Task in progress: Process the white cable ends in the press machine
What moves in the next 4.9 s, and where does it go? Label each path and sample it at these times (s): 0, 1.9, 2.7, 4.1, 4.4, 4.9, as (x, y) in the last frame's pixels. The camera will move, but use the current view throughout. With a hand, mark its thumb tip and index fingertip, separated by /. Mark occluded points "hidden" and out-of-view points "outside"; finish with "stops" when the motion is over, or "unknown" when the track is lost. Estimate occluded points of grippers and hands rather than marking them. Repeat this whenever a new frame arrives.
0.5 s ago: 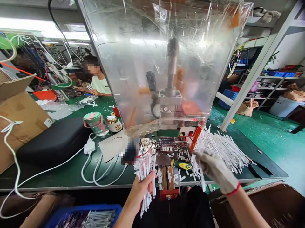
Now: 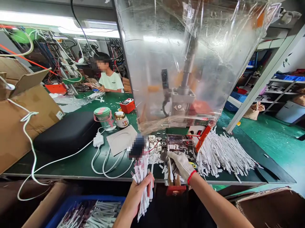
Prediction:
bundle of white cables: (143, 185) (161, 170) (145, 183) (151, 184) (154, 186) (160, 175)
short white cable: hidden (233, 143) (168, 164) (169, 159) (169, 163) hidden
left hand: (153, 173)/(151, 184) (170, 161)/(167, 169) (154, 173)/(154, 180) (160, 179)/(158, 183) (162, 185)/(159, 193) (170, 174)/(166, 174)
right hand: (166, 151)/(171, 160) (230, 147)/(230, 145) (168, 165)/(170, 172) (173, 157)/(177, 166) (166, 166)/(170, 171) (216, 151)/(216, 155)

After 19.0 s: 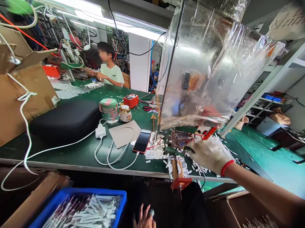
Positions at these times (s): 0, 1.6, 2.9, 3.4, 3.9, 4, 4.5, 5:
yellow-handled scraper: (186, 147) (186, 161) stops
short white cable: hidden (219, 173) (185, 161) (184, 160) (185, 159) (185, 158) (170, 175) (165, 178)
short white cable: hidden hidden hidden hidden (236, 146) (241, 159) (188, 161) (184, 160)
right hand: (189, 150)/(190, 148) (216, 154)/(214, 163) (184, 152)/(184, 160) (223, 145)/(225, 149) (236, 144)/(232, 145) (238, 149)/(233, 148) (188, 158)/(191, 165) (183, 153)/(186, 159)

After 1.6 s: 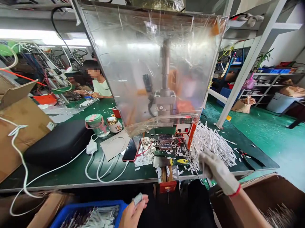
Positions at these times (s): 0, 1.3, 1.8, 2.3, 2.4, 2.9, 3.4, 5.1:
short white cable: (205, 171) (169, 164) (169, 162) (169, 162) (168, 161) (149, 182) (145, 187) (169, 162)
short white cable: hidden hidden hidden (223, 138) (228, 152) (172, 163) (170, 163) (164, 155)
left hand: (144, 200)/(147, 198) (162, 165)/(163, 162) (171, 156)/(170, 158) (173, 153)/(171, 160) (172, 153)/(171, 160) (153, 167)/(153, 175) (148, 172)/(149, 181) (172, 155)/(170, 164)
right hand: (200, 151)/(200, 161) (167, 155)/(170, 163) (215, 137)/(219, 141) (222, 137)/(221, 137) (223, 142)/(220, 141) (172, 160)/(175, 167) (169, 155)/(173, 161) (228, 127)/(231, 130)

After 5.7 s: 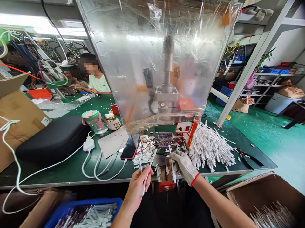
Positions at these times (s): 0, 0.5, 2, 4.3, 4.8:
short white cable: (149, 170) (146, 174) (163, 159) hidden (163, 161)
short white cable: (141, 168) (138, 173) (155, 154) hidden (155, 154)
short white cable: (172, 161) (170, 162) (159, 153) hidden (159, 151)
left hand: (151, 166)/(152, 176) (148, 171)/(150, 181) (166, 155)/(164, 163) unknown

